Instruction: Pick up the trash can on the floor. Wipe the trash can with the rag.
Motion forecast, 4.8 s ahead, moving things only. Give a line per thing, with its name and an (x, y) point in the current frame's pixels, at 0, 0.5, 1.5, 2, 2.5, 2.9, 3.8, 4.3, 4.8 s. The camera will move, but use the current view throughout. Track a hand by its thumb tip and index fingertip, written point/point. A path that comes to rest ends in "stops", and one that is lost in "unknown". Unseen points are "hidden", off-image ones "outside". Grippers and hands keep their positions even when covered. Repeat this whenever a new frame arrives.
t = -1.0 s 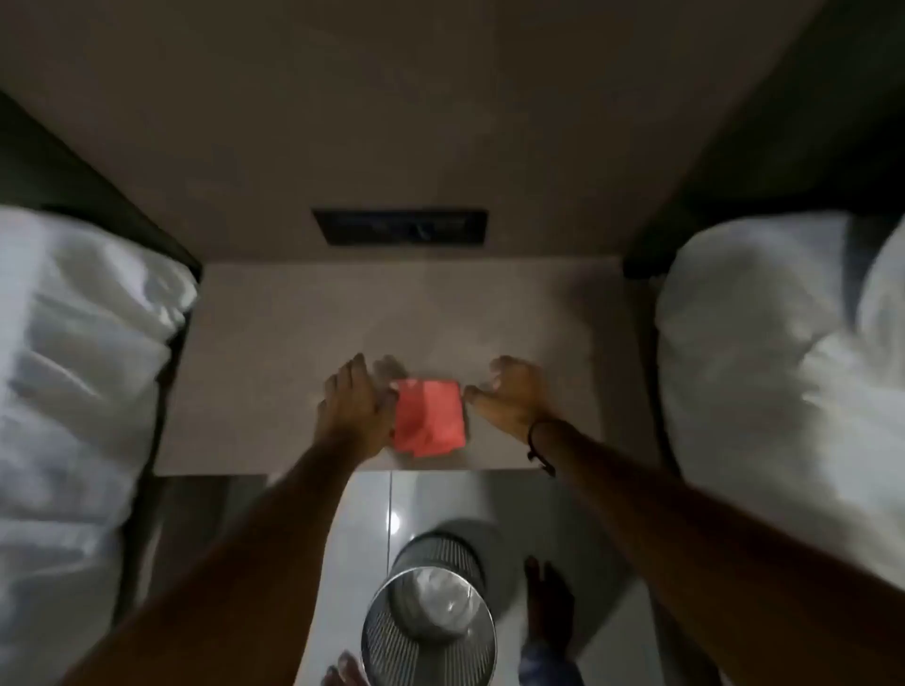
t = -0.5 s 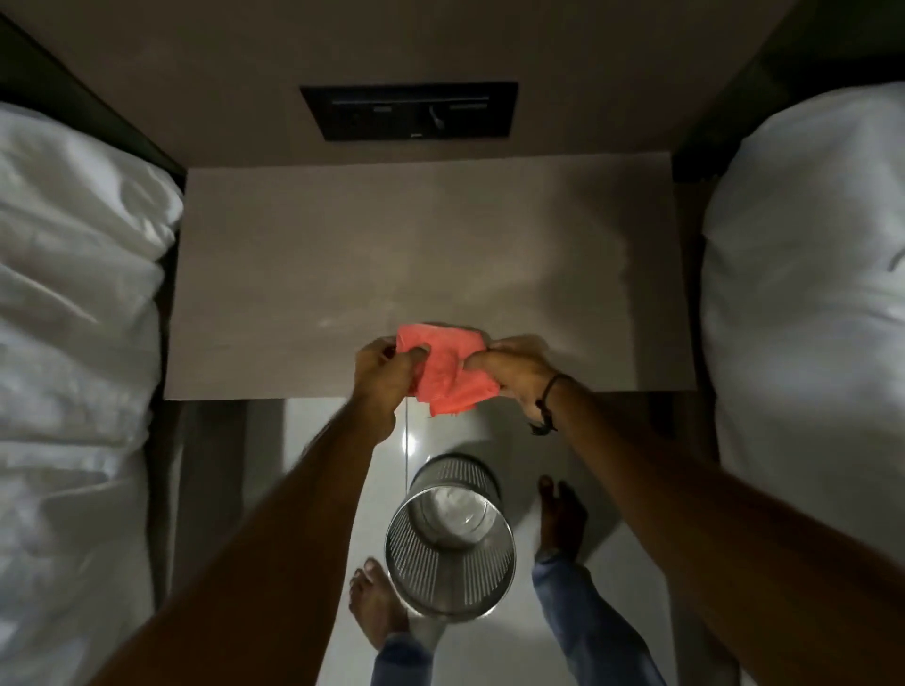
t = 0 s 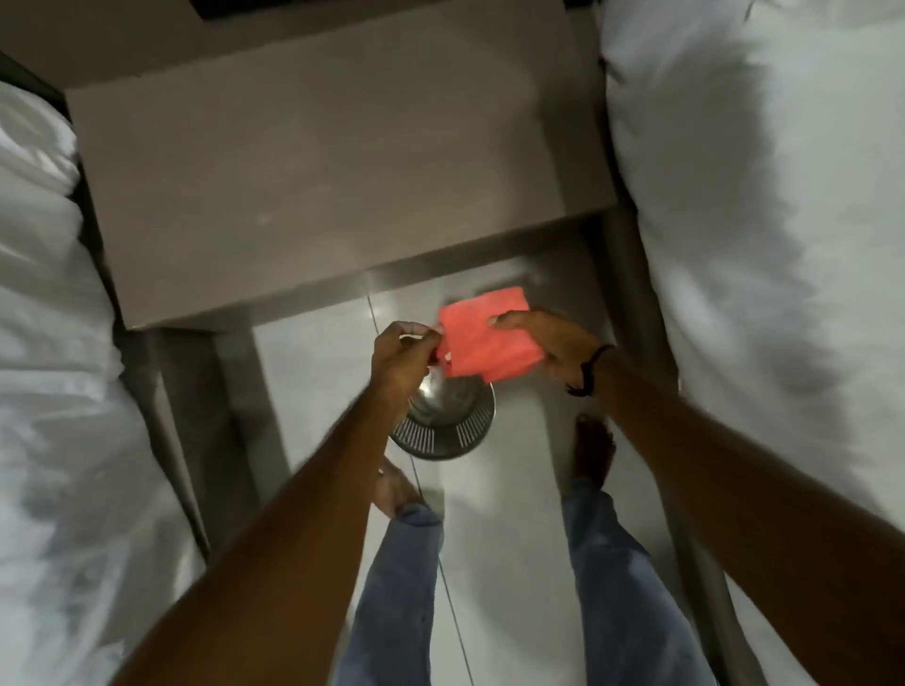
folded red rag: (489, 335) (561, 391) (436, 434) (439, 392) (439, 400) (447, 407) (450, 421) (442, 428) (471, 403)
perforated metal trash can: (443, 403) (427, 400) (447, 395) (454, 403) (452, 420) (453, 438) (445, 442) (444, 450) (413, 412)
left hand: (437, 337)/(431, 337) (492, 401)/(485, 396) (367, 403)/(399, 390) (387, 396)/(429, 393) (397, 410)/(429, 409) (403, 420)/(434, 422) (399, 406)/(433, 416) (385, 398)/(424, 399) (451, 400)/(452, 407)
right hand: (493, 328)/(490, 319) (557, 386)/(554, 381) (431, 479)/(432, 433) (429, 428)/(430, 387) (425, 434)/(426, 395) (433, 435)/(439, 397) (432, 458)/(443, 410) (426, 457)/(434, 414) (449, 392)/(443, 383)

